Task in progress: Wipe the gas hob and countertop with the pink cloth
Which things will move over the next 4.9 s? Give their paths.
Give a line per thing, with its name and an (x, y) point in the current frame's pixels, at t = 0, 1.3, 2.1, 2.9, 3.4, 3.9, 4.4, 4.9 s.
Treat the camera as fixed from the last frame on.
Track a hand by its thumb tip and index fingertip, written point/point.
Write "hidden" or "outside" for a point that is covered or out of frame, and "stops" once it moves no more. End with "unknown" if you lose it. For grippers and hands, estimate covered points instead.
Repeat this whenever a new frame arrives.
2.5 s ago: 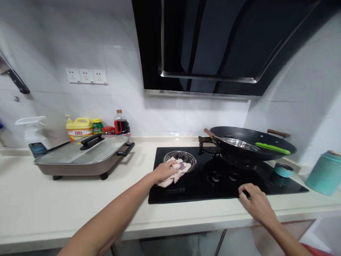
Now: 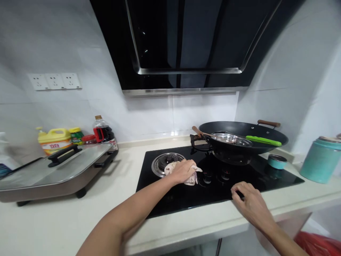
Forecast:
pink cloth: (184, 173) (193, 161) (206, 167) (192, 189) (179, 183) (143, 177) (176, 196) (190, 206)
left hand: (192, 169)/(194, 168) (200, 161)/(197, 156) (209, 166)/(210, 168) (204, 203)/(199, 178) (189, 188)/(187, 177) (152, 177)/(148, 167) (183, 207)/(181, 190) (197, 225)/(197, 204)

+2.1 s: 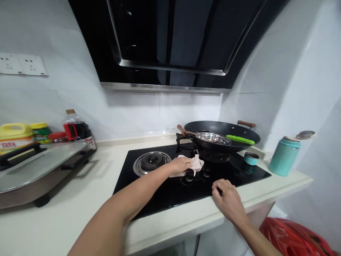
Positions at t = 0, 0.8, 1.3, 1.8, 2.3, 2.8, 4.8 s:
pink cloth: (189, 166) (173, 189) (162, 183) (123, 179) (157, 197) (171, 207) outside
left hand: (192, 165)/(193, 166) (184, 203)/(181, 178) (171, 188)/(170, 177) (133, 179)/(129, 168) (163, 208)/(162, 190) (176, 225)/(178, 204) outside

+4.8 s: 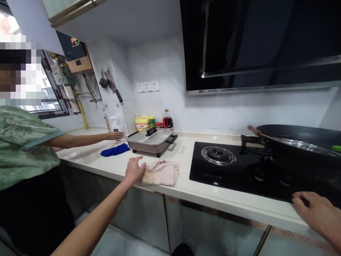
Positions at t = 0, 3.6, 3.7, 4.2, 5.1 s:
pink cloth: (160, 173) (186, 152) (185, 158) (179, 179) (196, 143)
left hand: (148, 163)/(147, 159) (194, 149)/(189, 149) (193, 156)/(189, 154) (188, 176)/(186, 174) (204, 139)/(199, 139)
right hand: (294, 198)/(293, 200) (296, 198)/(296, 200) (295, 198)/(296, 200) (293, 197)/(293, 198) (298, 205)/(299, 201)

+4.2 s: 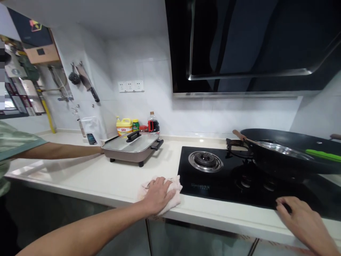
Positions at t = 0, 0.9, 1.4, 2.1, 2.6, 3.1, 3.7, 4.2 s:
pink cloth: (164, 193) (184, 148) (211, 149) (233, 163) (223, 170) (197, 174) (200, 189) (207, 193)
left hand: (174, 190)/(172, 186) (192, 145)/(186, 144) (222, 149)/(216, 146) (248, 166)/(241, 161) (239, 171)/(233, 168) (208, 175)/(203, 167) (220, 200)/(214, 184) (191, 184)/(194, 174)
right hand: (279, 204)/(278, 204) (284, 211)/(284, 207) unknown

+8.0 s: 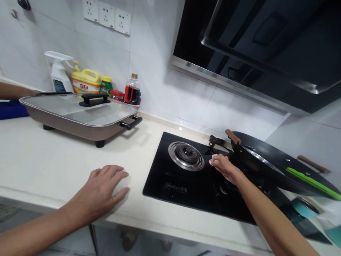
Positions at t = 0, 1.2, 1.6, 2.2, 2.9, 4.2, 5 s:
pink cloth: hidden hidden hidden (213, 172) (173, 178) (255, 242) (257, 213)
left hand: (125, 188)/(127, 178) (126, 188)/(127, 179) (126, 188)/(127, 179) (126, 187)/(127, 179) (125, 185)/(126, 177) (122, 179)/(122, 177) (123, 179)/(122, 178)

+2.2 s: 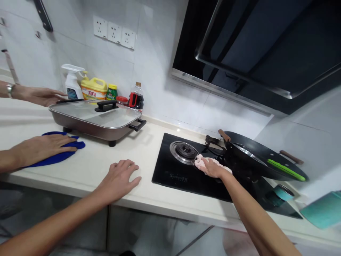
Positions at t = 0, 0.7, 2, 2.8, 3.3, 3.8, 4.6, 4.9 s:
pink cloth: (209, 166) (176, 169) (242, 216) (245, 197) (182, 182) (127, 191) (241, 198) (240, 201)
left hand: (138, 176)/(138, 171) (137, 175)/(137, 170) (135, 170)/(133, 170) (136, 170)/(134, 171) (136, 169)/(134, 170) (130, 163)/(129, 166) stops
right hand: (198, 167)/(200, 158) (158, 170)/(162, 163) (251, 230)/(246, 217) (244, 199)/(249, 197) (172, 186)/(177, 179) (124, 204)/(132, 180) (245, 200)/(247, 200) (244, 206)/(248, 203)

